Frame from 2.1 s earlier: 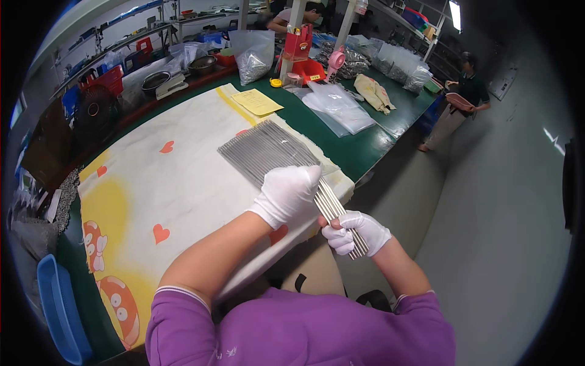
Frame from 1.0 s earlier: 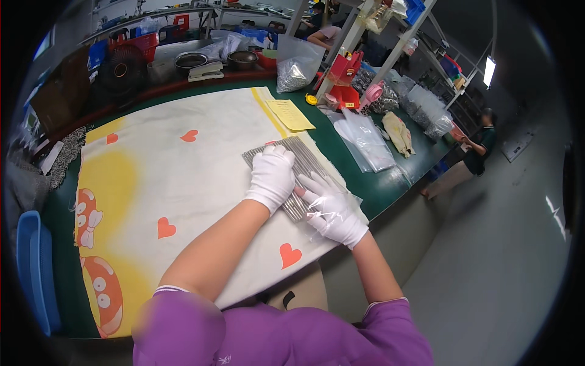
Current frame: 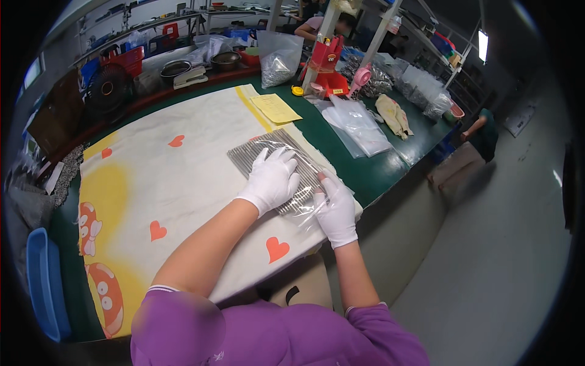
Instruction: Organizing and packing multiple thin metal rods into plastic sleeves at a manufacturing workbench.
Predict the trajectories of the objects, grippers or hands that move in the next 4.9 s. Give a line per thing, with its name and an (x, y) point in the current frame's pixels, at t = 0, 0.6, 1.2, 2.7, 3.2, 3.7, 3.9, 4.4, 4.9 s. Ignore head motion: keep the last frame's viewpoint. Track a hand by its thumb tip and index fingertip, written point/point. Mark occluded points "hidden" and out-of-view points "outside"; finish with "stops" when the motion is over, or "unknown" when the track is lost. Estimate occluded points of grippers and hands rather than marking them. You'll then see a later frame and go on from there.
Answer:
left hand: (295, 174)/(294, 161) (305, 182)/(299, 161) (287, 175)/(288, 169) (281, 156)/(283, 151) (274, 147)/(278, 141) (254, 142)/(259, 136) (260, 143)/(266, 141) (282, 179)/(277, 173) (303, 175)/(290, 164)
right hand: (319, 190)/(320, 178) (337, 194)/(336, 176) (325, 185)/(326, 172) (325, 190)/(325, 180) (328, 189)/(329, 179) (310, 203)/(311, 195) (324, 193)/(327, 185) (320, 188)/(327, 185) (317, 187)/(324, 172)

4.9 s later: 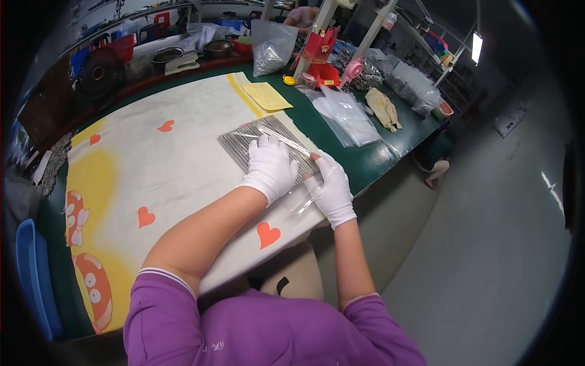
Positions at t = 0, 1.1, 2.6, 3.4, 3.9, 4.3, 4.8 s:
left hand: (294, 162)/(281, 152) (292, 151)/(287, 142) (254, 129)/(255, 122) (247, 123)/(249, 118) (272, 143)/(276, 139) (288, 140)/(292, 138) (270, 122)/(270, 122)
right hand: (307, 175)/(314, 160) (312, 175)/(313, 168) (319, 178)/(316, 170) (318, 173)/(316, 161) (317, 178)/(316, 168) (313, 177)/(311, 159) (312, 175)/(311, 165)

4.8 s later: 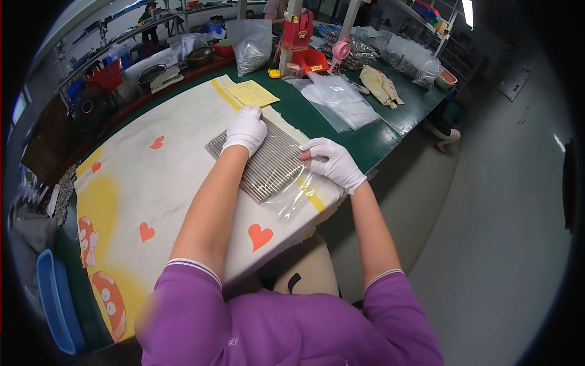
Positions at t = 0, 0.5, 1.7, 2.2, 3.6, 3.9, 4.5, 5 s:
clear plastic sleeve of metal rods: (266, 159) (263, 157) (259, 159) (259, 156) (270, 160) (271, 157) (294, 144) (311, 129)
left hand: (259, 119)/(260, 119) (299, 190)/(296, 159) (236, 140)/(222, 127) (231, 126)/(236, 125) (250, 204)/(247, 167) (251, 196)/(225, 156) (279, 179)/(260, 134) (302, 162)/(301, 140)
right hand: (307, 168)/(304, 157) (304, 169)/(303, 146) (280, 193)/(274, 157) (278, 201)/(254, 159) (303, 159)/(312, 159) (311, 152)/(313, 154) (340, 135)/(343, 148) (357, 126)/(360, 138)

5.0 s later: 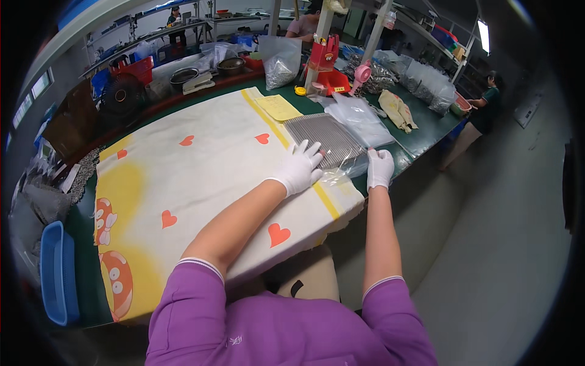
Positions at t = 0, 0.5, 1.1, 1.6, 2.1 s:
yellow paper slip: (279, 108) (279, 108) (275, 108) (256, 134) (270, 147)
left hand: (321, 175)/(321, 155) (330, 216)/(340, 202) (332, 216)/(341, 202) (327, 218)/(333, 210) (322, 215)/(333, 195)
right hand: (373, 146)/(375, 158) (306, 156)/(309, 134) (292, 140)/(291, 132) (267, 158)/(269, 158) (403, 213)/(399, 210)

